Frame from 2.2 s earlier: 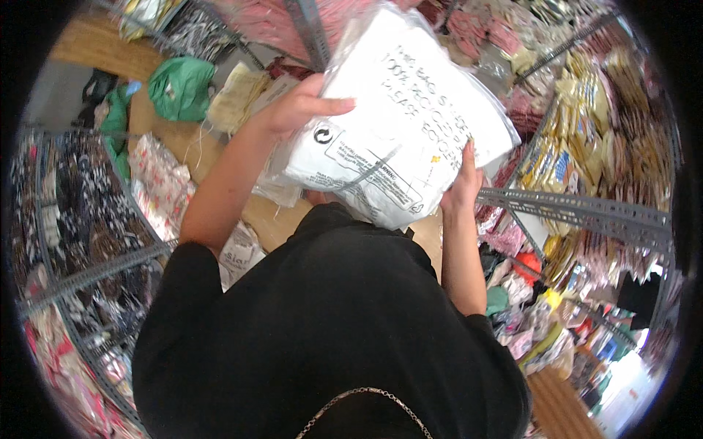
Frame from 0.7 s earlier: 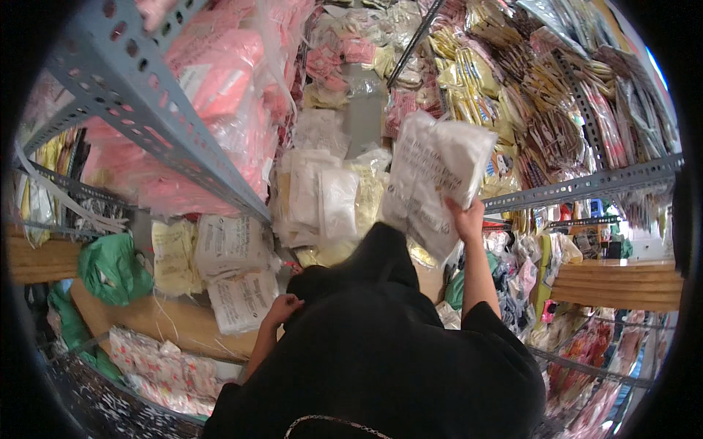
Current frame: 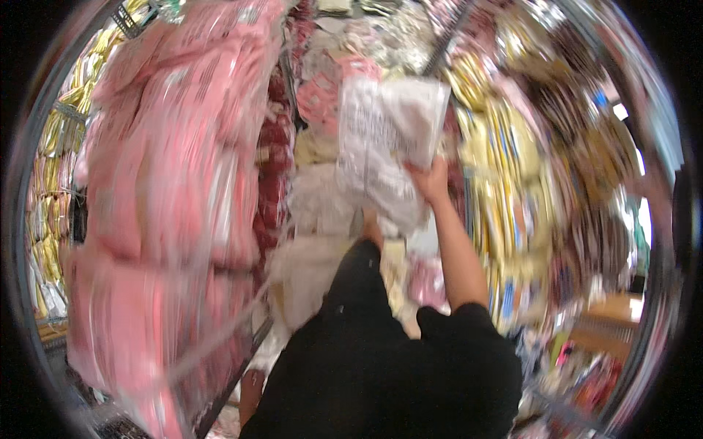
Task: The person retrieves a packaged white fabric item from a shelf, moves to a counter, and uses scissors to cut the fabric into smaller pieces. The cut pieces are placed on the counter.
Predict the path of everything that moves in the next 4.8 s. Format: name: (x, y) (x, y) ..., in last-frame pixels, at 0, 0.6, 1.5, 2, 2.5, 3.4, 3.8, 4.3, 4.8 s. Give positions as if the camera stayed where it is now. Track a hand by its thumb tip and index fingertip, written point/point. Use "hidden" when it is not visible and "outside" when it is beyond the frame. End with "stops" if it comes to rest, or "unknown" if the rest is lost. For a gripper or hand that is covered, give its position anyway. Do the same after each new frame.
bundle of white garments in printed plastic bags: (389, 147) (396, 92) outside (360, 3) outside outside outside outside outside
left hand: (262, 373)/(260, 374) (276, 220)/(275, 219) outside (349, 14)/(338, 16) outside/(333, 6) outside outside outside outside
right hand: (407, 163)/(414, 153) (404, 110)/(408, 106) outside (374, 8)/(372, 12) outside/(370, 2) outside outside outside outside

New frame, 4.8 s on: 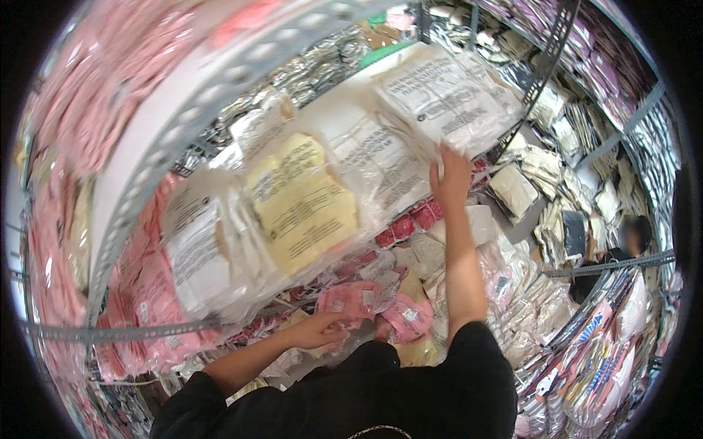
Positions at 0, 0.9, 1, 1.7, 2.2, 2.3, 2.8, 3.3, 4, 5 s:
left hand: (344, 337)/(352, 322) (270, 396)/(271, 391) (272, 397)/(273, 392) (274, 402)/(275, 397) (252, 402)/(258, 400) (244, 405)/(249, 402) (222, 421)/(226, 418) (167, 418)/(171, 415) (177, 422)/(179, 419) outside
right hand: (435, 162)/(441, 146) (281, 391)/(276, 387) (284, 391)/(277, 388) (286, 376)/(280, 373) (264, 368)/(262, 361) (248, 376)/(247, 369) (208, 375)/(208, 369) (176, 390)/(177, 387) (179, 399)/(180, 398) (169, 422)/(170, 422)

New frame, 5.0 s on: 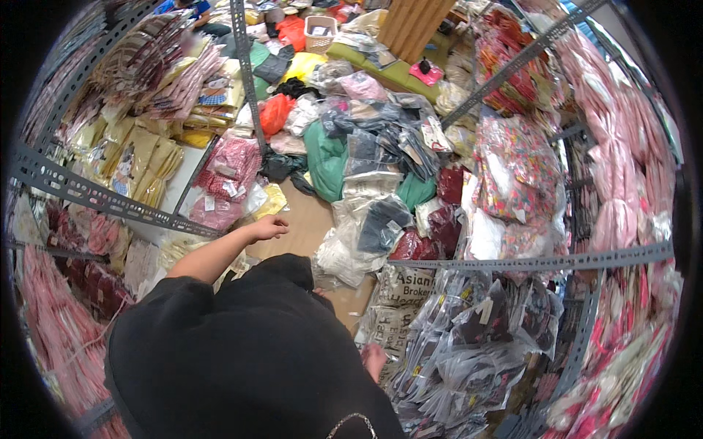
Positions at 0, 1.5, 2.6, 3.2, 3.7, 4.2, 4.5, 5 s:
left hand: (287, 231)/(287, 228) (272, 106)/(275, 110) (293, 81)/(296, 86) (306, 78)/(309, 84) (298, 79)/(301, 84) (266, 89)/(263, 99) (288, 63)/(289, 69) (300, 64)/(301, 71)
right hand: (370, 346)/(371, 342) (369, 168)/(369, 169) (382, 149)/(382, 150) (401, 155)/(399, 158) (342, 70)/(346, 70) (330, 66)/(330, 61) (331, 68)/(330, 63) (335, 63)/(333, 54)

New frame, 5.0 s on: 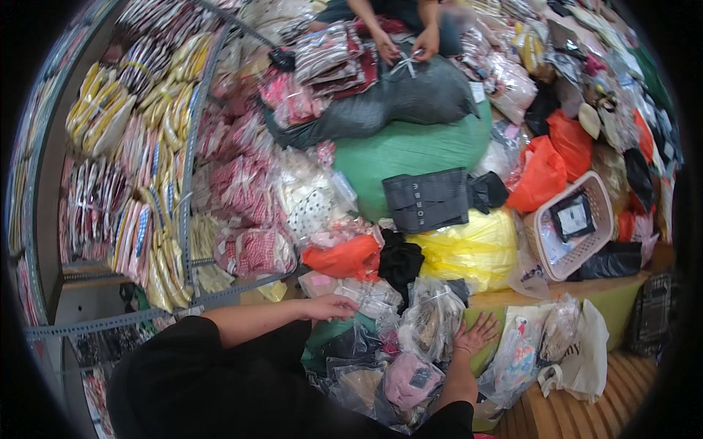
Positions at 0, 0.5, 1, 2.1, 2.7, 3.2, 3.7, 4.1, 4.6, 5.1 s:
left hand: (352, 315)/(356, 312) (338, 323)/(344, 321) (343, 325)/(349, 322) (352, 313)/(357, 312) (371, 326)/(373, 325) (513, 330)/(513, 322) (553, 354)/(557, 340) (524, 362)/(529, 350) (516, 368)/(521, 356) (516, 370)/(521, 358)

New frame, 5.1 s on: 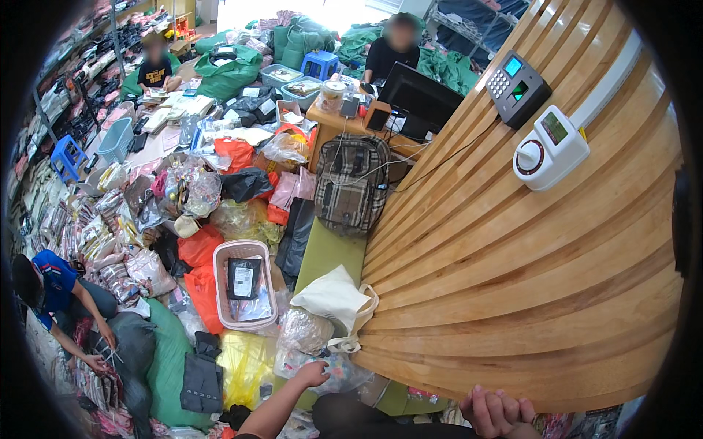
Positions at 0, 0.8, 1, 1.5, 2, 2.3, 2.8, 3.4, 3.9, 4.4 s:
left hand: (329, 376)/(326, 367) (330, 380)/(327, 372) (331, 380)/(328, 371) (330, 383)/(327, 374) (329, 381)/(326, 372) (330, 383)/(327, 374) (330, 382)/(327, 374) (330, 382)/(327, 373) (327, 379)/(323, 370) (291, 393)/(288, 395)
right hand: (472, 401)/(479, 391) (480, 396)/(484, 390) (481, 396)/(484, 390) (481, 395)/(484, 391) (480, 395)/(484, 390) (479, 397)/(484, 391) (477, 397)/(485, 390) (476, 397)/(481, 390) (480, 388)/(483, 383) (464, 384)/(467, 381)

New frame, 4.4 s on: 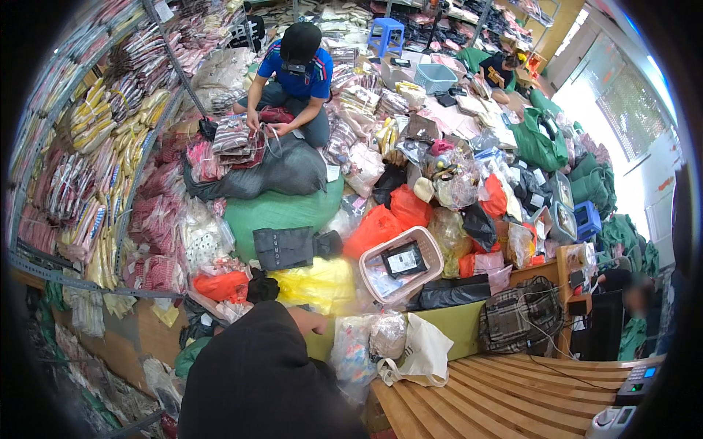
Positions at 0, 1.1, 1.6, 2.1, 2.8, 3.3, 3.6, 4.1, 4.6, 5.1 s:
left hand: (320, 335)/(315, 333) (311, 329)/(307, 329) (318, 333)/(317, 332) (317, 331)/(315, 331) (335, 336)/(332, 336) (325, 331)/(322, 330) (320, 332)/(318, 331) (319, 336)/(317, 336) stops

